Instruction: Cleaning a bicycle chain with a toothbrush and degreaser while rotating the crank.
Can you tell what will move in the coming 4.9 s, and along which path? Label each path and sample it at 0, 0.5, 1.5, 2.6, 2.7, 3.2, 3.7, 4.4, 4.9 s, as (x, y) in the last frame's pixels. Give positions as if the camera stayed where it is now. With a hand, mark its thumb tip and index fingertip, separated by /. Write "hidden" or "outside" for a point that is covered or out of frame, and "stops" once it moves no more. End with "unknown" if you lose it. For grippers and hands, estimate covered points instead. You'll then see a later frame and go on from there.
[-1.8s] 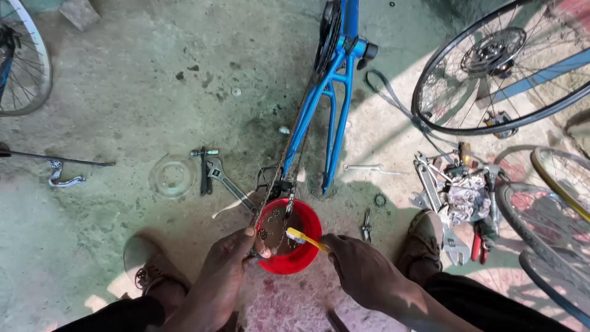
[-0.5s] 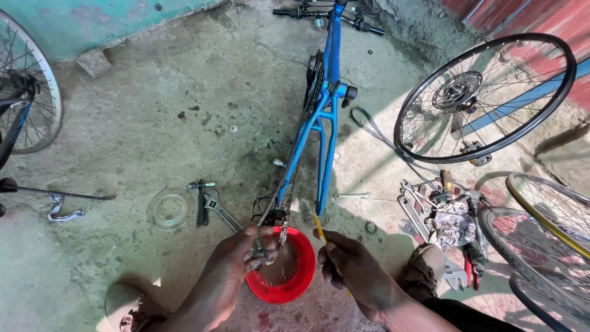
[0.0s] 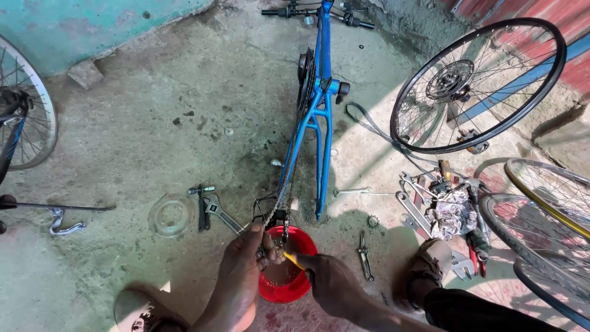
yellow toothbrush: (292, 259) (301, 196) (318, 240) (275, 255) (304, 251) hidden hidden (273, 301) (272, 288)
bicycle chain: (274, 212) (281, 194) (248, 200) (238, 204) (231, 205) (252, 239) (254, 236) (273, 240) (269, 237)
left hand: (257, 224)/(269, 246) (240, 179)/(253, 169) (234, 199)/(235, 217) (224, 206)/(226, 231) (217, 201)/(224, 224) (246, 254)/(260, 268) (248, 254)/(257, 269) (292, 265)/(295, 265) (271, 251)/(283, 259)
right hand: (309, 267)/(289, 254) (315, 217)/(308, 207) (305, 254)/(319, 253) (288, 271)/(280, 261) (311, 266)/(313, 260) (295, 259)/(295, 255) (276, 278)/(275, 269) (290, 318)/(275, 299) (297, 321)/(280, 289)

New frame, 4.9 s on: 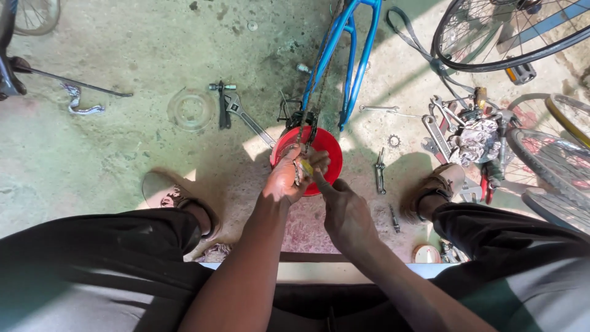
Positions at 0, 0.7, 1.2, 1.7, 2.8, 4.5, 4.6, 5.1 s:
yellow toothbrush: (308, 170) (304, 160) (301, 188) (305, 168) (318, 186) (314, 176) (312, 168) (307, 179)
bicycle chain: (302, 129) (302, 134) (299, 148) (297, 140) (297, 133) (302, 139) stops
left hand: (303, 143)/(314, 152) (292, 156)/(317, 155) (291, 164)/(309, 161) (304, 165)/(315, 160) (299, 159)/(283, 158) (287, 172)/(315, 171) (306, 156)/(315, 163) (298, 153)/(318, 152)
right hand: (330, 200)/(315, 173) (312, 186)/(303, 169) (316, 213)/(305, 201) (313, 193)/(305, 180) (327, 191)/(326, 187) (342, 201)/(320, 177) (330, 187)/(313, 172) (328, 204)/(307, 180)

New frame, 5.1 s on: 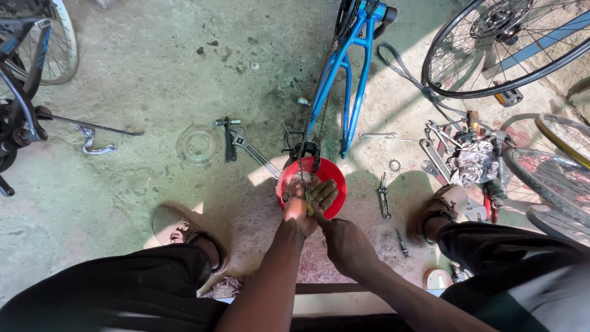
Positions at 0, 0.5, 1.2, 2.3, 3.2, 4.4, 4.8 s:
yellow toothbrush: (311, 210) (313, 206) (312, 232) (353, 173) (353, 152) (327, 177) (317, 199)
bicycle chain: (301, 171) (303, 169) (301, 168) (301, 152) (325, 126) (330, 127) (305, 149)
left hand: (300, 184)/(319, 183) (303, 186)/(324, 184) (293, 192)/(308, 188) (303, 172)/(297, 174) (316, 103)/(329, 109) (315, 147)/(323, 170) (288, 180)/(295, 197)
right hand: (332, 234)/(310, 211) (334, 229)/(314, 210) (327, 237)/(323, 233) (368, 179)/(363, 184) (368, 164)/(369, 167) (342, 185)/(335, 185) (332, 207)/(316, 205)

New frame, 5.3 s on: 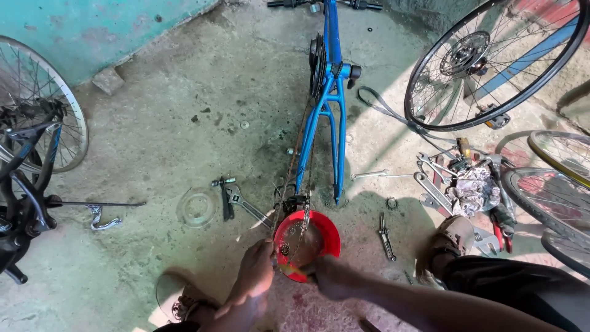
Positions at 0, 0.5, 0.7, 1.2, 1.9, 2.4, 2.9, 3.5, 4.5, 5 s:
yellow toothbrush: (297, 270) (312, 241) (316, 262) (290, 258) (306, 251) (290, 271) (314, 233) (288, 262) (295, 275) (298, 234)
bicycle chain: (281, 203) (285, 210) (263, 212) (277, 209) (275, 209) (277, 212) (277, 211) (277, 211) (276, 209) (280, 213)
left hand: (269, 240)/(276, 260) (270, 239)/(280, 256) (253, 232)/(263, 249) (261, 235)/(266, 257) (262, 235)/(263, 258) (262, 236)/(266, 258) (262, 234)/(265, 255) (263, 232)/(269, 253) (263, 234)/(265, 256) (268, 236)/(273, 257)
right hand: (310, 273)/(302, 276) (328, 246)/(324, 248) (333, 261)/(332, 264) (304, 259)/(301, 264) (312, 249)/(314, 249) (306, 266)/(308, 240) (324, 236)/(321, 239) (305, 260)/(302, 264) (316, 260)/(312, 253) (319, 233)/(319, 241)

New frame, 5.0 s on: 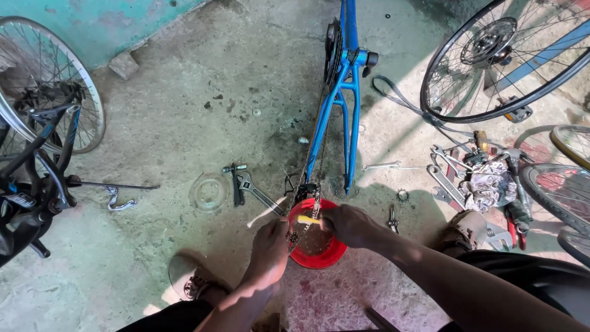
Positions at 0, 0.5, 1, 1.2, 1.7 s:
yellow toothbrush: (311, 220) (324, 219) (324, 222) (306, 256) (335, 212)
right hand: (332, 220)/(332, 228) (343, 222)/(346, 229) (334, 227)/(344, 236) (322, 248)/(325, 254) (347, 214)/(355, 220)

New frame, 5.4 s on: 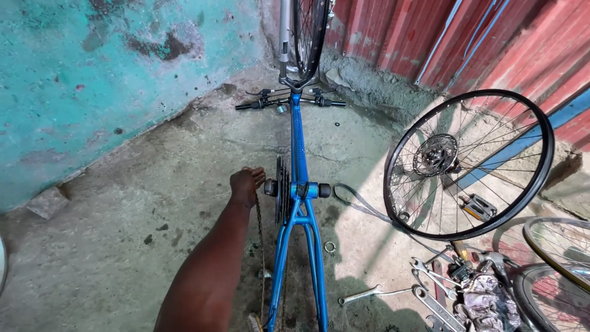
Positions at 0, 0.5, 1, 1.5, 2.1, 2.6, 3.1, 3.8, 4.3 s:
bicycle chain: (261, 235) (220, 256) (246, 315) (233, 277) (235, 298) (230, 300) (224, 331) outside outside
left hand: (252, 169)/(256, 170) (226, 215)/(232, 219) (254, 280)/(264, 284) (230, 262)/(235, 266) (235, 274)/(241, 280) (233, 274)/(237, 291) (233, 299)/(234, 317) outside outside

